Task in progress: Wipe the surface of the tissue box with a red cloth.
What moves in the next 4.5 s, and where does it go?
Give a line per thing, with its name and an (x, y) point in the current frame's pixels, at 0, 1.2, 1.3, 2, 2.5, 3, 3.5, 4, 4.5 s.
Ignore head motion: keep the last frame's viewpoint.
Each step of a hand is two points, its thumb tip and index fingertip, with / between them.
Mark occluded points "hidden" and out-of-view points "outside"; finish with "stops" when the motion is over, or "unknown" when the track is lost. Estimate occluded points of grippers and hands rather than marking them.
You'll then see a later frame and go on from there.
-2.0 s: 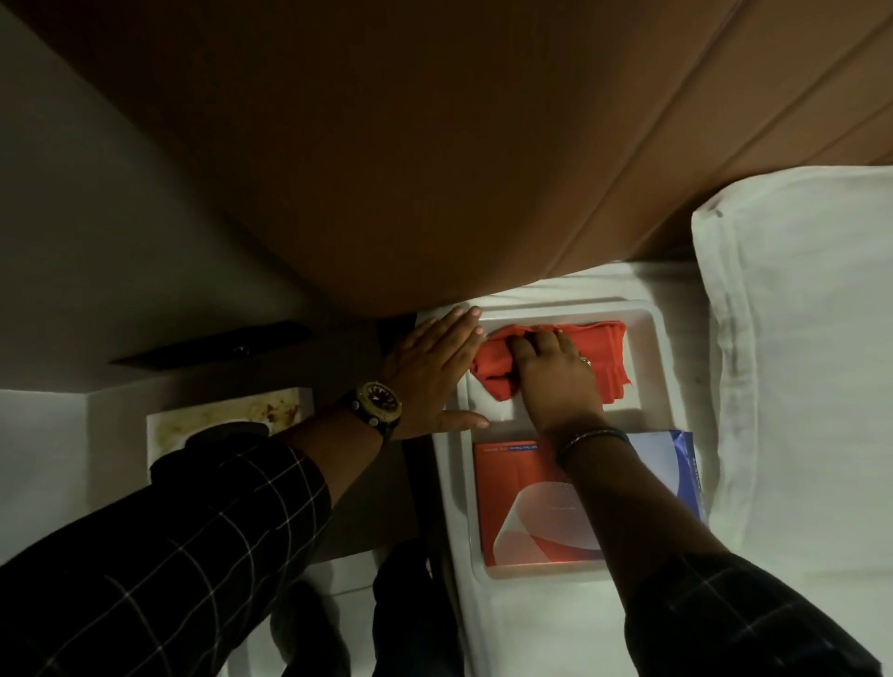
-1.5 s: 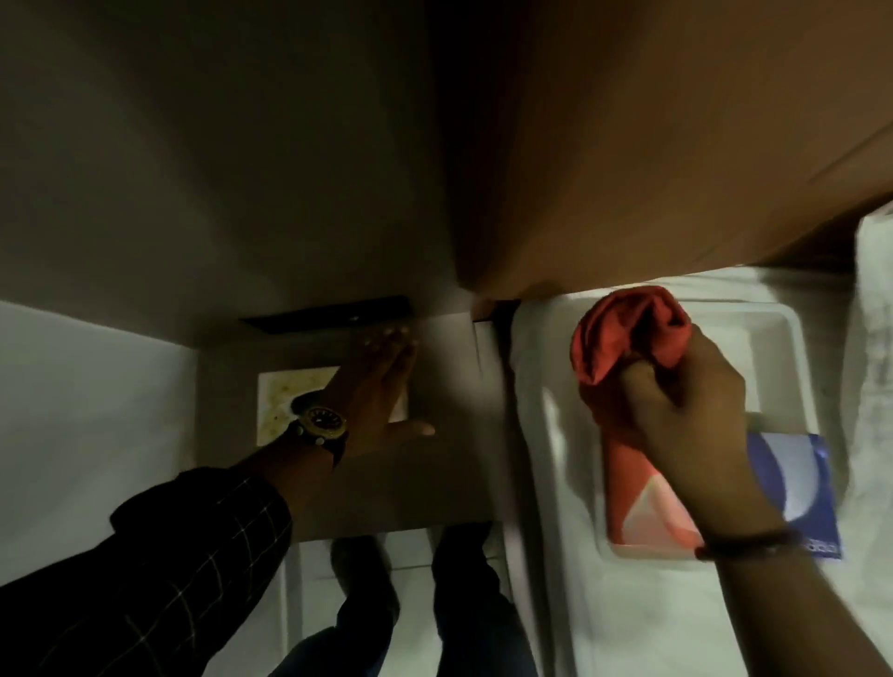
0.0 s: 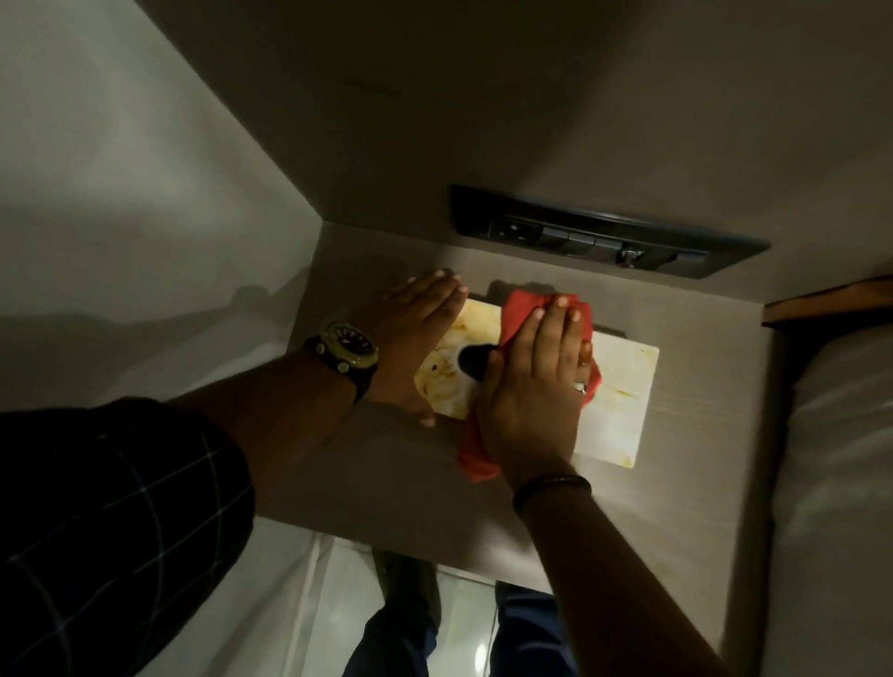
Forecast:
red cloth: (530, 377) (604, 384) (605, 381) (607, 418) (607, 418) (609, 417) (519, 378) (603, 391) (533, 382)
right hand: (499, 350)/(539, 309) (600, 352)/(636, 311) (601, 348)/(641, 309) (582, 406)/(622, 361) (580, 399)/(626, 355) (590, 395)/(638, 357) (468, 368)/(500, 317) (579, 371)/(633, 347) (508, 387)/(529, 330)

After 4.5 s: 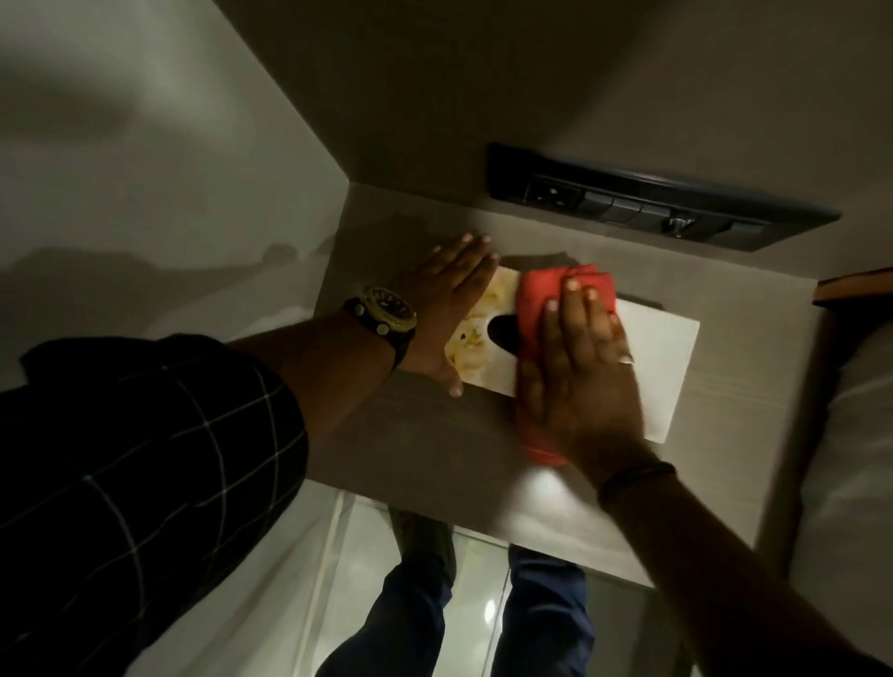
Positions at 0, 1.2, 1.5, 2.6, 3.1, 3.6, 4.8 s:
red cloth: (562, 356) (555, 340) (603, 362) (531, 346) (487, 324) (482, 342) (470, 324)
left hand: (465, 389)/(494, 246) (468, 389)/(492, 246) (466, 390)/(494, 244) (555, 398)/(532, 248) (521, 322)/(523, 255) (533, 352)/(532, 287) (511, 318)/(493, 254)
right hand: (535, 360)/(560, 302) (516, 330)/(568, 289) (566, 353)/(604, 296) (668, 296)/(726, 275) (650, 297)/(724, 266) (643, 295)/(717, 265) (636, 296)/(706, 265)

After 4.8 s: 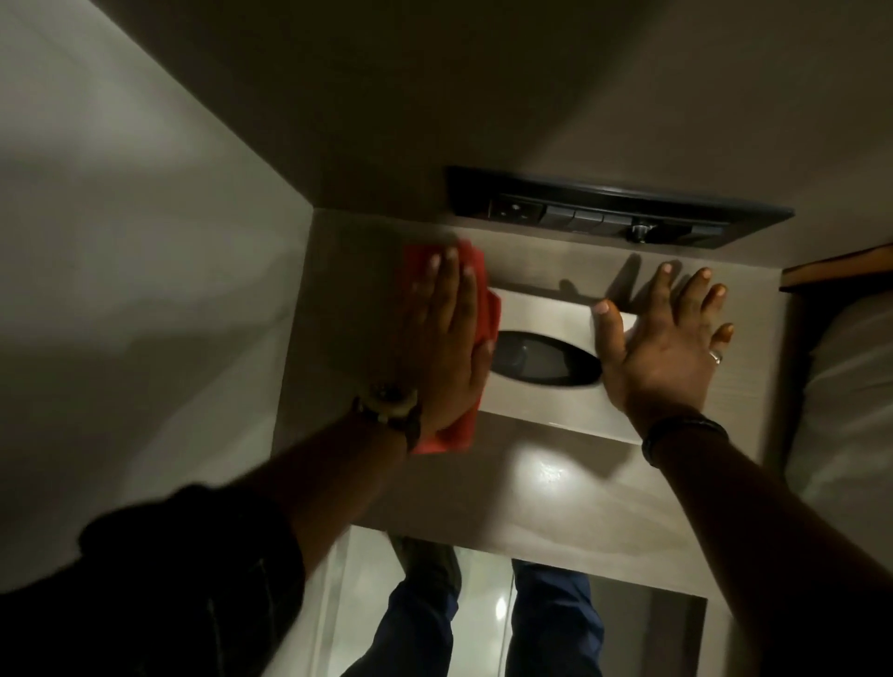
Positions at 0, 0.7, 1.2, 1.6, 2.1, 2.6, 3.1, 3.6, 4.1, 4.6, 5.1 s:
red cloth: (446, 343) (439, 370) (471, 342) (464, 358) (454, 359) (485, 381) (475, 381) (446, 371) (474, 339) (463, 339) (554, 351)
left hand: (487, 334)/(463, 272) (476, 374)/(456, 310) (513, 301)/(478, 252) (514, 388)/(528, 335) (506, 333)/(456, 285) (528, 409)/(533, 353) (525, 383)/(485, 335) (481, 384)/(465, 326) (521, 314)/(482, 264) (507, 326)/(483, 268) (620, 330)/(569, 283)
right hand: (607, 303)/(672, 265) (604, 305)/(665, 267) (616, 303)/(663, 268) (632, 305)/(665, 270) (633, 303)/(666, 267) (640, 304)/(668, 272) stops

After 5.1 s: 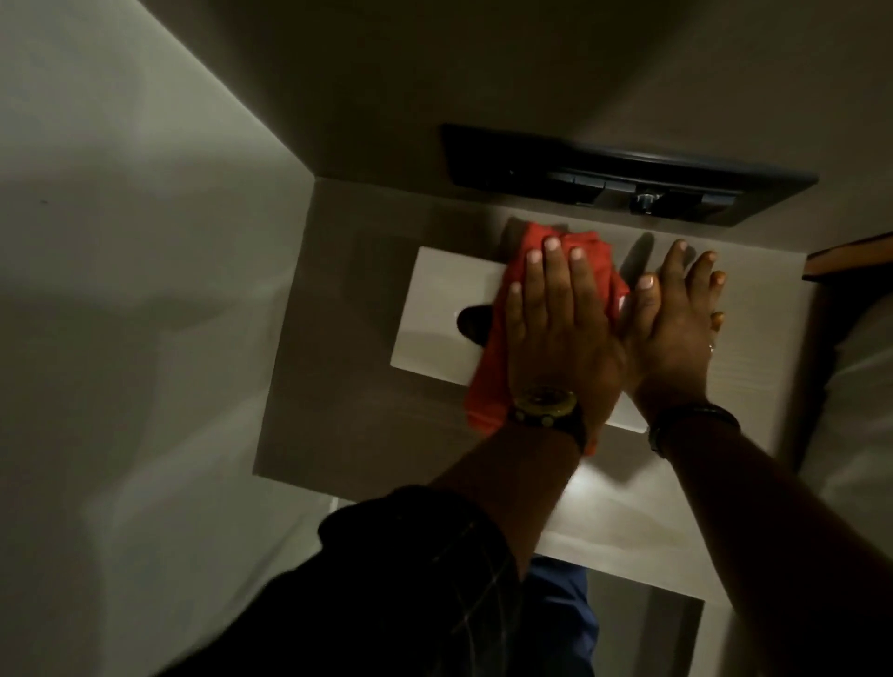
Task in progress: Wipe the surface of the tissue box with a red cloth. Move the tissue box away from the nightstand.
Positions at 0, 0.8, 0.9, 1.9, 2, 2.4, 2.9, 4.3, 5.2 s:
red cloth: (551, 329) (544, 329) (552, 326) (778, 403) outside hidden outside hidden hidden
left hand: (621, 309)/(570, 259) (476, 311)/(475, 247) (474, 308)/(477, 245) (522, 341)/(511, 271) (596, 381)/(583, 301) outside outside (474, 314)/(433, 302) (459, 321)/(411, 300)
right hand: (648, 278)/(684, 242) (483, 320)/(519, 263) (495, 332)/(530, 272) (804, 393)/(872, 315) outside unknown

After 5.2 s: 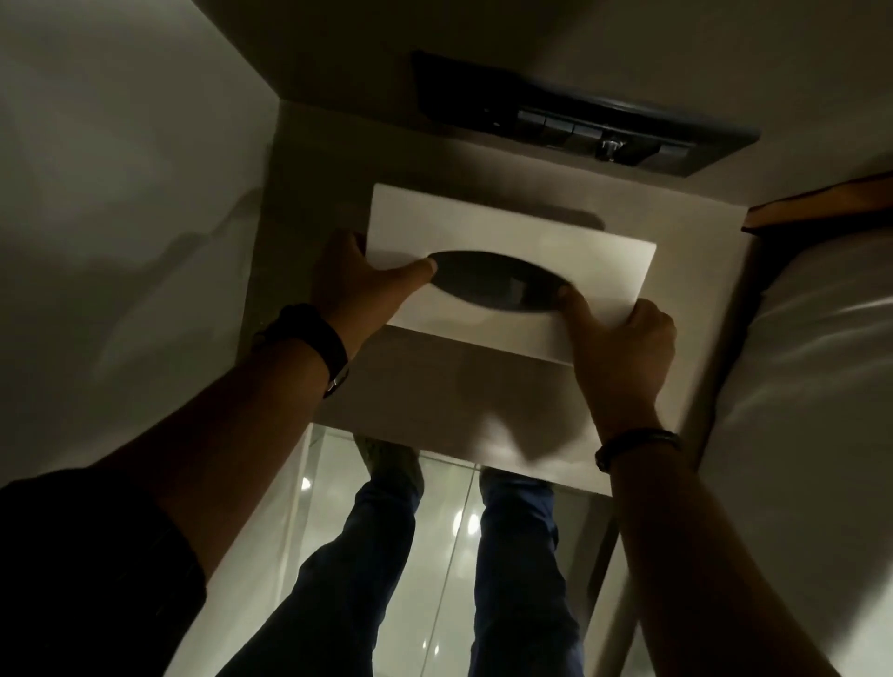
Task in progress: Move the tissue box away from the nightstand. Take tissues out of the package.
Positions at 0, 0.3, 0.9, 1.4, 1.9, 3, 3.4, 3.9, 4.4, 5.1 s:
white tissue box cover with oval slot: (500, 281) (471, 365) (473, 400) (474, 402) (467, 403) stops
left hand: (430, 260)/(383, 237) (400, 349)/(350, 319) (419, 388)/(380, 369) (417, 391)/(378, 370) (708, 570)/(667, 465) outside outside outside unknown
right hand: (565, 283)/(605, 302) (538, 368)/(581, 376) (527, 406)/(569, 409) (545, 409)/(573, 412) outside outside outside outside unknown

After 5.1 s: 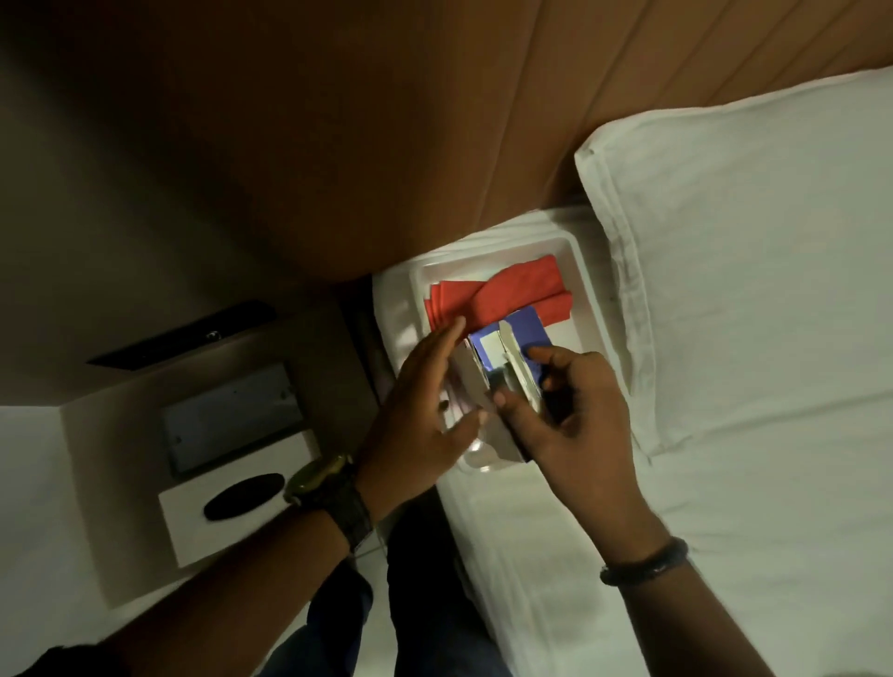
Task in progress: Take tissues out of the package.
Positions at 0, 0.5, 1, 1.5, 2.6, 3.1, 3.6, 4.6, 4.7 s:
red and blue cardboard tissue package: (508, 384) (519, 387) (527, 379) (523, 388) (525, 394) (521, 413) (550, 394) (526, 395) (532, 400)
stack of white tissues: hidden hidden (531, 372) (522, 373) (526, 372) (569, 366) (675, 286) (579, 323) (583, 316)
left hand: (485, 409)/(468, 316) (543, 450)/(480, 326) (540, 408)/(517, 345) (539, 420)/(506, 301) (539, 469)/(501, 300) (549, 474)/(490, 298) (555, 453)/(503, 296) (529, 435)/(505, 330) (529, 440)/(508, 325)
right hand: (502, 390)/(527, 351) (548, 382)/(552, 339) (588, 359)/(578, 348) (573, 358)/(579, 336) (529, 407)/(552, 387) (606, 358)/(618, 358) (739, 290)/(737, 299) (565, 352)/(583, 348) (587, 339)/(598, 342)

